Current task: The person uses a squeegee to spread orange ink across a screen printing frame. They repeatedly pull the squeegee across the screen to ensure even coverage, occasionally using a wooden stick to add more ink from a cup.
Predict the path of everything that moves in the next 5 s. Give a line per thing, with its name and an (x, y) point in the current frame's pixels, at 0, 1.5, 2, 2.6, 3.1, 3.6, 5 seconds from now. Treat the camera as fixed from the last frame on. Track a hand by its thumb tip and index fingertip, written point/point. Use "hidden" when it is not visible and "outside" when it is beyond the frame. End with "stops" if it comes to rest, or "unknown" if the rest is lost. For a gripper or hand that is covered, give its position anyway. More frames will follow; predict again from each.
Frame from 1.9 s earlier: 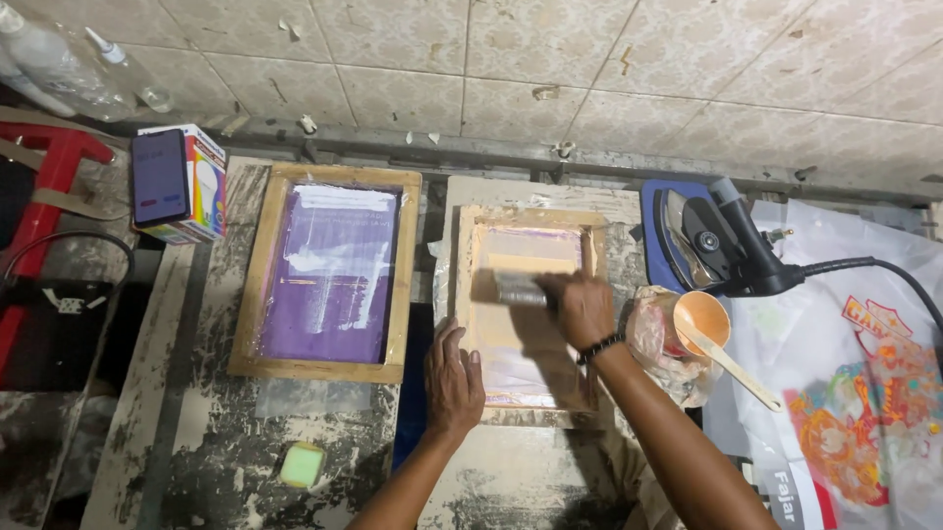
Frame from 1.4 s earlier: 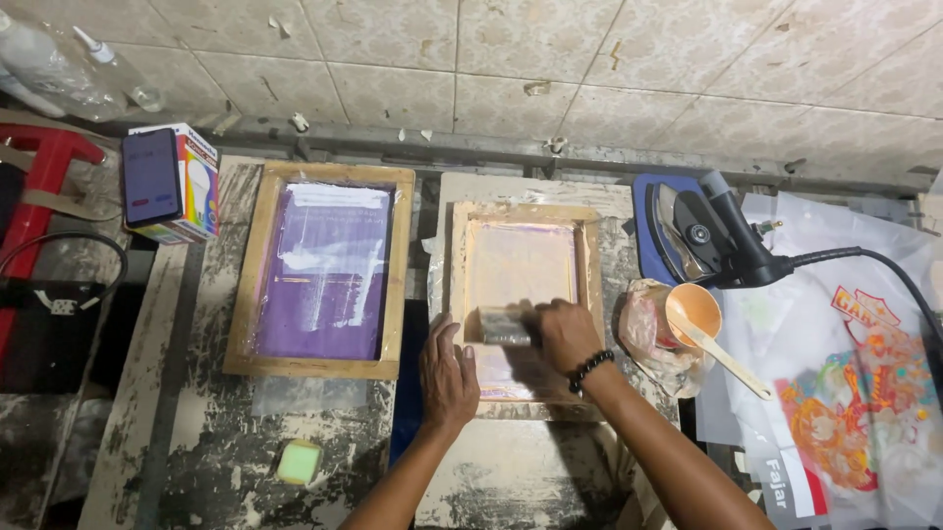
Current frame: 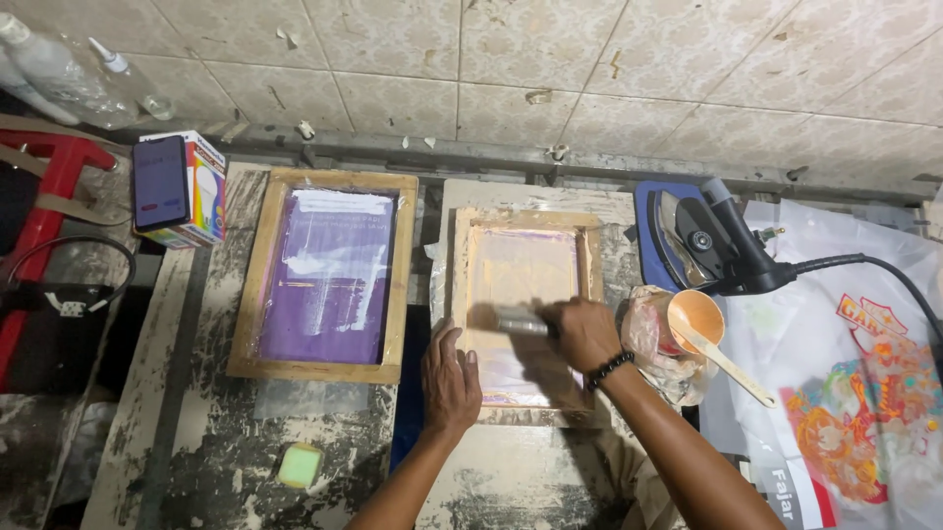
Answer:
squeegee with dark handle: (526, 319) (521, 305) (522, 282) (521, 290) (506, 265) (523, 295) (521, 327)
right hand: (554, 332)/(552, 335) (534, 323)/(525, 314) (547, 283)/(544, 290) (533, 304)/(526, 290) (533, 270)/(531, 273) (543, 298)/(537, 296) (535, 333)/(532, 333)

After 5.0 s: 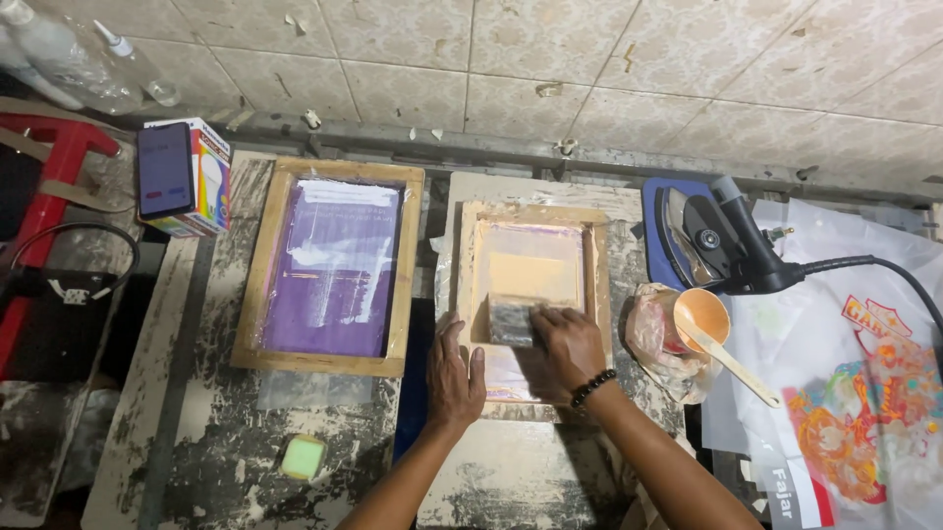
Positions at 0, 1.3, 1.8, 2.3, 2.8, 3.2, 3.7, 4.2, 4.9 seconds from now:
squeegee with dark handle: (525, 322) (525, 323) (535, 279) (543, 355) (538, 361) (521, 275) (559, 255) (577, 295) (500, 335)
left hand: (478, 347)/(466, 320) (475, 347)/(463, 319) (474, 349)/(464, 322) (474, 351)/(464, 323) (478, 347)/(466, 319) (480, 347)/(467, 319) (477, 349)/(464, 321) (564, 357)/(544, 328) (467, 320)/(451, 315)
right hand: (539, 329)/(535, 328) (539, 330)/(536, 331) (564, 279)/(563, 288) (567, 368)/(570, 368) (552, 377)/(548, 357) (544, 288)/(538, 264) (567, 257)/(574, 256) (568, 344)/(584, 328) (698, 367)/(722, 332)

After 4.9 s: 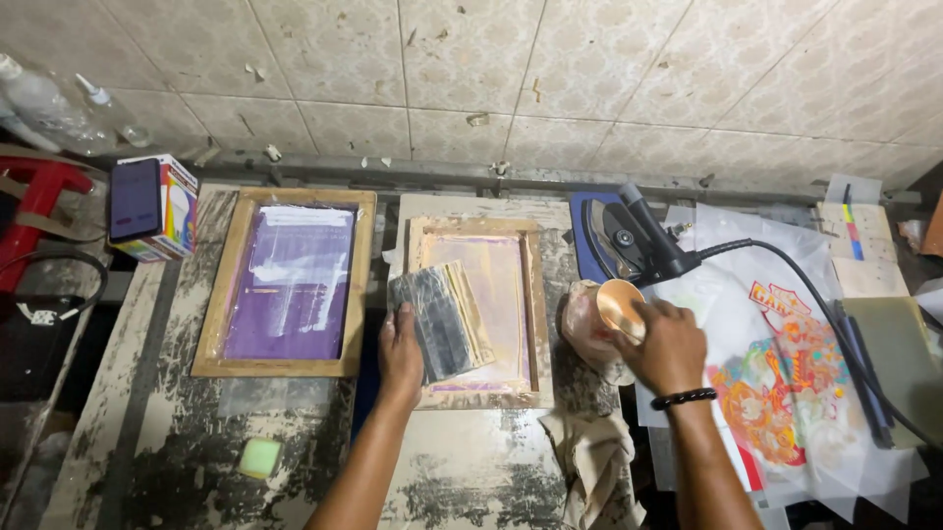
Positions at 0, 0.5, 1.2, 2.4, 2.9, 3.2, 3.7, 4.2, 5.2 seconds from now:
squeegee with dark handle: (441, 321) (453, 313) (482, 331) (495, 333) (492, 333) (490, 332) (482, 325) (476, 307) (430, 313)
flat wooden stick: (631, 327) (634, 321) (594, 378) (569, 276) (566, 277) (566, 278) (561, 298) (563, 319) (490, 279)
left hand: (407, 305)/(398, 309) (460, 327)/(448, 303) (479, 352)/(474, 344) (500, 364)/(475, 353) (499, 361)/(473, 352) (499, 360)/(470, 355) (489, 342)/(466, 344) (475, 320)/(458, 320) (437, 323)/(415, 329)
right hand: (613, 335)/(632, 305) (656, 345)/(656, 336) (641, 388)/(619, 379) (610, 278)/(605, 289) (605, 280)/(601, 289) (604, 283)/(598, 290) (600, 299)/(591, 303) (613, 322)/(604, 326) (515, 326)/(510, 297)

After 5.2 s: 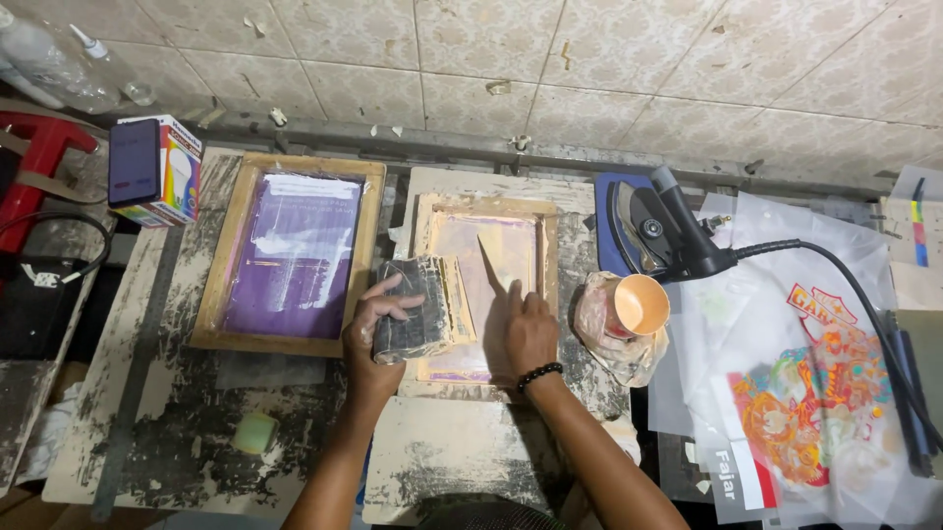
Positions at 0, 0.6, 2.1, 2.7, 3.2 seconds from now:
squeegee with dark handle: (421, 308) (435, 314) (463, 320) (451, 313) (412, 310)
flat wooden stick: (497, 265) (551, 301) (569, 315) (566, 390) (521, 281)
left hand: (428, 319)/(404, 324) (442, 326)/(414, 333) (472, 334)/(443, 334) (431, 309)/(434, 317) (417, 318)/(390, 331)
right hand: (520, 317)/(517, 286) (597, 347)/(586, 338) (615, 333)/(599, 313) (619, 403)/(595, 389) (558, 338)/(547, 303)

